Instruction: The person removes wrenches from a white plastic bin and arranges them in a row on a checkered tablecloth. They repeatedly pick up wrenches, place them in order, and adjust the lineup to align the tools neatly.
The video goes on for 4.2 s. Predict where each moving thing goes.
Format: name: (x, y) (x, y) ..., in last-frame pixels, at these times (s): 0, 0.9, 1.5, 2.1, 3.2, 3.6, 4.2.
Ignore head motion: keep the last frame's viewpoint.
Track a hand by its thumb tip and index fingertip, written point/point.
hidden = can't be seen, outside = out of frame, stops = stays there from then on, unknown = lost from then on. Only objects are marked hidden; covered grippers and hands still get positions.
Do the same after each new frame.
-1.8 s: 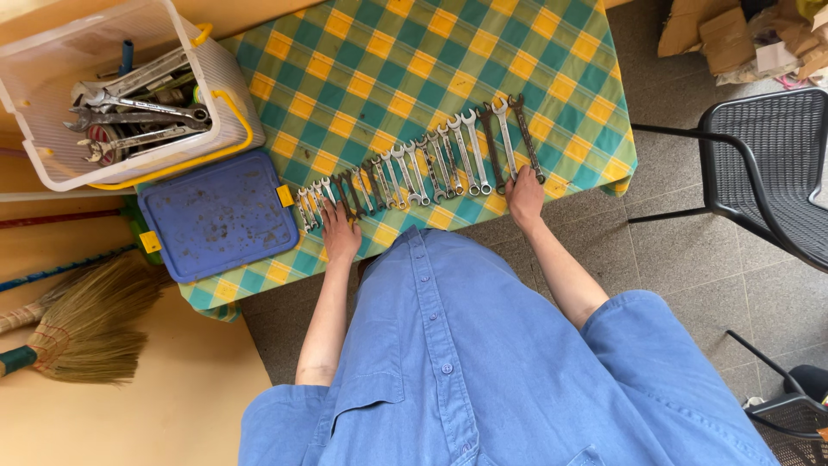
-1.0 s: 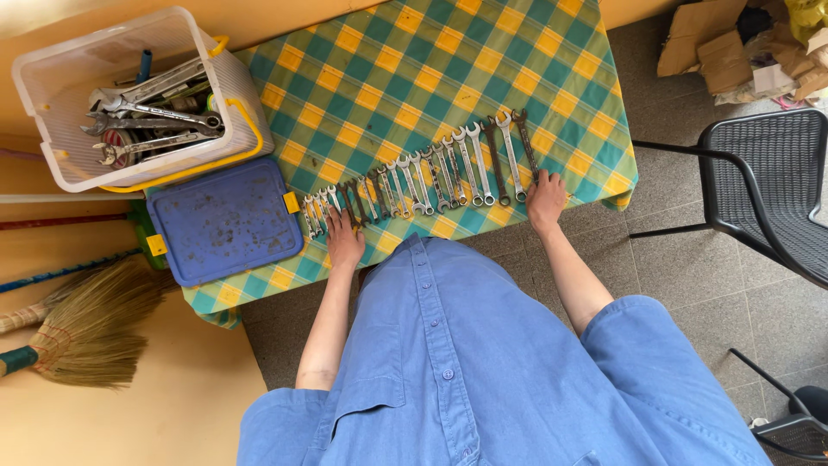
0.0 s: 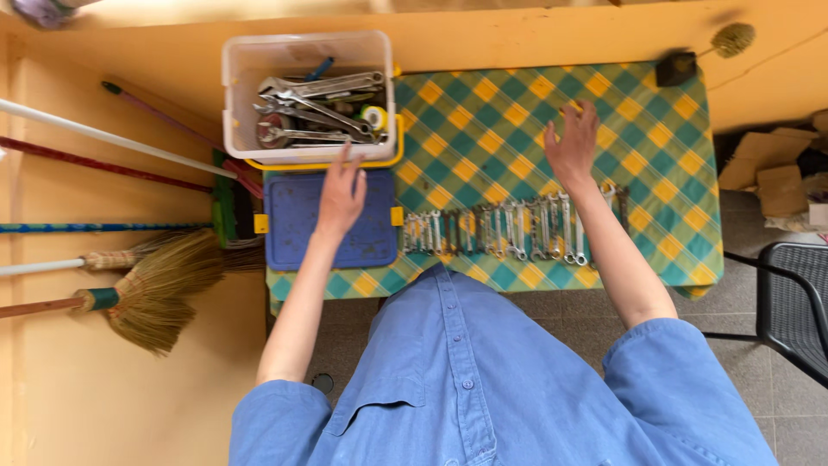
shiny chrome combination wrench: (323, 110) (323, 110) (316, 91) (326, 73) (615, 208) (668, 223) (661, 214)
left hand: (362, 174)/(361, 154) (248, 93)/(249, 83) (245, 94)/(246, 86) (245, 92)/(247, 86) (396, 147)/(400, 134) (456, 214)/(458, 204) (447, 246)/(436, 216)
right hand: (551, 124)/(564, 109) (320, 119)/(321, 106) (327, 103)/(332, 95) (330, 83)/(334, 85) (613, 210)/(608, 212) (662, 226)/(655, 221) (648, 217)/(649, 211)

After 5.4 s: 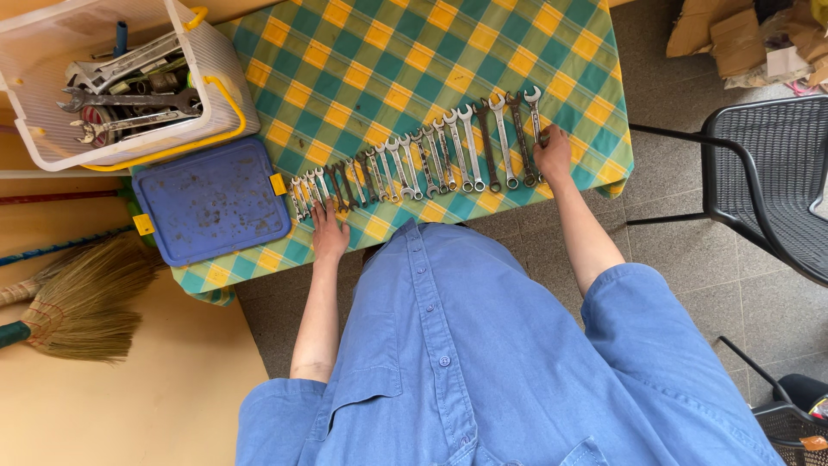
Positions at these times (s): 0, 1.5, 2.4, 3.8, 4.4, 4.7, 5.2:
dark rusty combination wrench: (521, 137) (546, 118) (529, 119) (536, 134) stops
right hand: (534, 143)/(543, 130) (539, 129)/(544, 126) (524, 131)/(521, 129) (558, 133)/(563, 117) (518, 184)/(530, 177) (527, 183)/(535, 176) (526, 181)/(546, 169)

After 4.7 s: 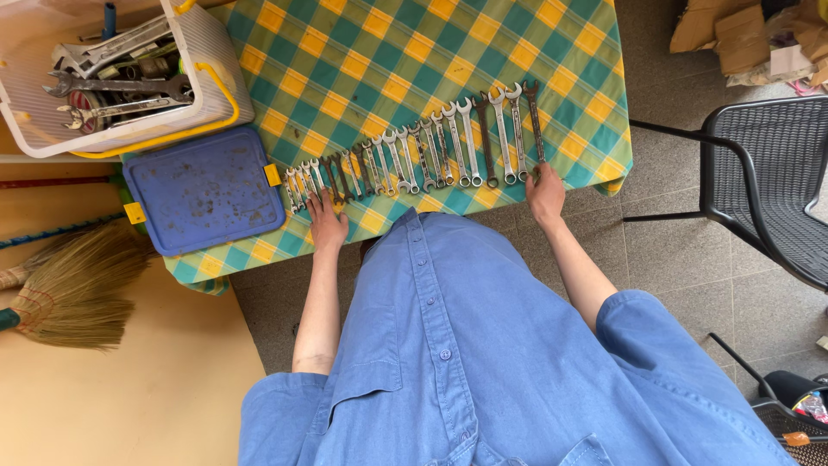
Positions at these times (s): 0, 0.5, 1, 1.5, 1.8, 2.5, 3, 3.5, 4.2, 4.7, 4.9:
dark rusty combination wrench: (536, 128) (534, 127) (535, 125) (536, 110) stops
long silver combination wrench: (122, 109) (122, 109) (122, 109) (122, 109) (122, 109) (122, 109) (122, 109) (115, 95) (95, 58) (64, 6) (160, 43)
left hand: (343, 213)/(320, 185) (343, 213)/(321, 185) (343, 214)/(321, 185) (343, 214)/(326, 188) (312, 194)/(301, 168) outside (18, 89)/(6, 71) (11, 92)/(3, 74) outside outside (39, 82)/(26, 65)
right hand: (527, 176)/(536, 169) (527, 174)/(547, 162) (539, 156)/(552, 147) (534, 144)/(545, 140) (535, 124)/(552, 117) (162, 12)/(155, 1) (156, 74)/(155, 61) (154, 101)/(145, 84) (137, 80)/(133, 70) (97, 6)/(96, 12) (202, 51)/(195, 67)

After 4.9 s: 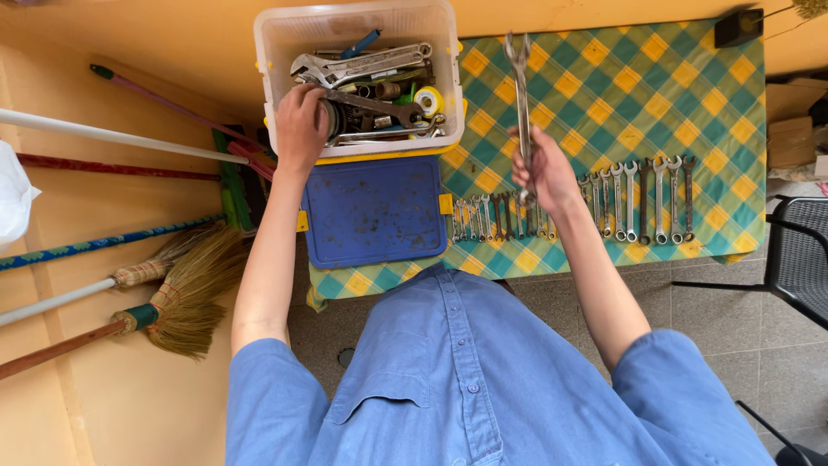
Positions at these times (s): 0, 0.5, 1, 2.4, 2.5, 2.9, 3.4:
long silver combination wrench: (523, 116) (577, 193) (584, 193) (805, 397) (821, 396) (827, 347) (826, 296)
large gray double open-end wrench: (364, 104) (381, 106) (348, 64) (674, 298) (686, 296) (693, 272) (671, 214)
left hand: (321, 107)/(320, 91) (375, 113)/(372, 102) (357, 71)/(366, 69) (733, 320)/(729, 321) (745, 320)/(739, 322) (750, 284)/(744, 287) (720, 215)/(718, 219)
right hand: (539, 126)/(511, 133) (585, 201)/(560, 197) (587, 201)/(567, 193) (784, 405)/(776, 389) (797, 403)/(789, 387) (807, 356)/(798, 342) (809, 306)/(799, 295)

